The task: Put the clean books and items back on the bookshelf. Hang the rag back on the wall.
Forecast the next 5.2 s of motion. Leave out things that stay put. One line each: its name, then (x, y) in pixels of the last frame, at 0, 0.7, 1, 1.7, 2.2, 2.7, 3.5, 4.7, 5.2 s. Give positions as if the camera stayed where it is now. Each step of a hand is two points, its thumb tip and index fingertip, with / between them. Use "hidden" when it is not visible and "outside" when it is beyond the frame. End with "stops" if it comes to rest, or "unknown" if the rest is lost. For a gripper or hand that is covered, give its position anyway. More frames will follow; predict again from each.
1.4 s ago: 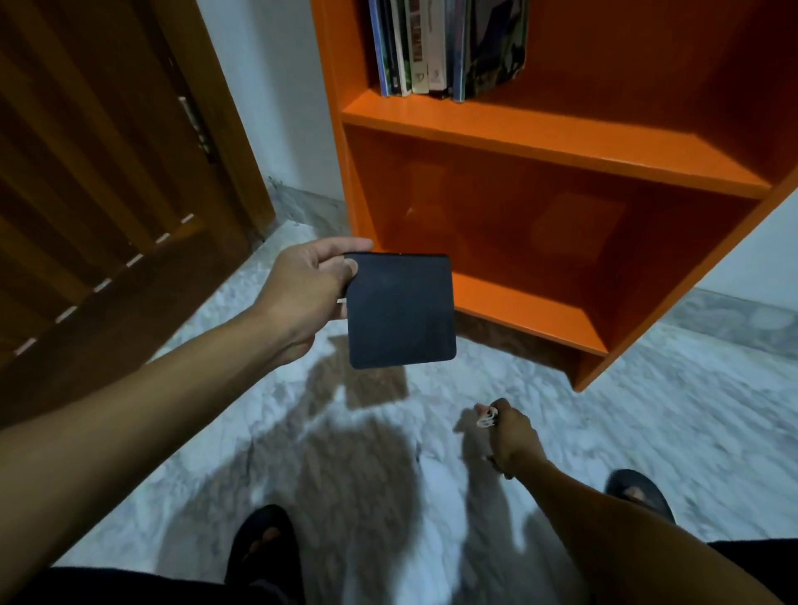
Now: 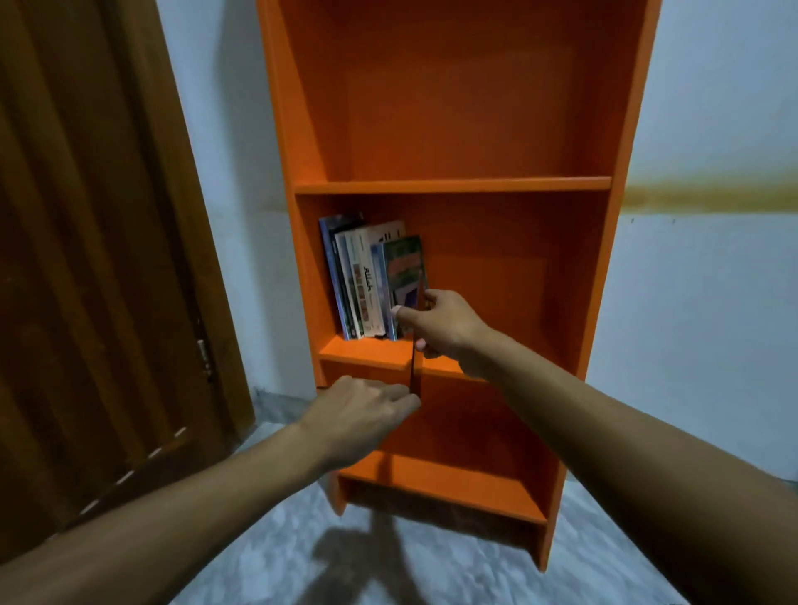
black metal bookend: (415, 349) (460, 302) (457, 299) (433, 308) (427, 312) (406, 294) (401, 291) (395, 320) (395, 320)
bunch of books: (373, 279) (373, 279) (377, 283) (380, 272) (377, 276) (368, 273) (369, 271) (355, 315) (355, 315)
left hand: (385, 410)/(412, 403) (384, 309)/(359, 268) (394, 283)/(334, 267) (406, 249)/(334, 225) (400, 281)/(334, 258) (389, 278)/(328, 248) (352, 305)/(376, 254) (350, 361)/(368, 351) (382, 602)/(384, 584)
right hand: (394, 305)/(410, 300) (468, 278)/(469, 280) (463, 294)/(470, 284) (435, 308)/(455, 265) (423, 313)/(443, 280) (405, 314)/(407, 308) (407, 319)/(406, 321) (373, 383)/(381, 393) outside/(448, 593)

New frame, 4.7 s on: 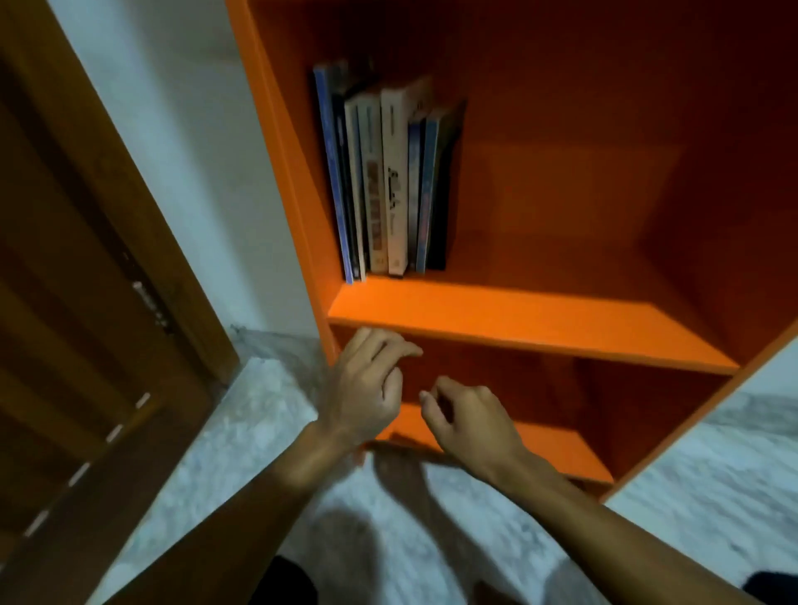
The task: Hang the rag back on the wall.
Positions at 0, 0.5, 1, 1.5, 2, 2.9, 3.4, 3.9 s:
red striped rag: hidden outside outside (768, 474) hidden hidden hidden hidden
left hand: (384, 362)/(412, 346) outside/(431, 587) outside (750, 431)/(742, 440) unknown
right hand: (424, 396)/(439, 412) outside/(503, 586) outside (739, 412)/(747, 437) unknown

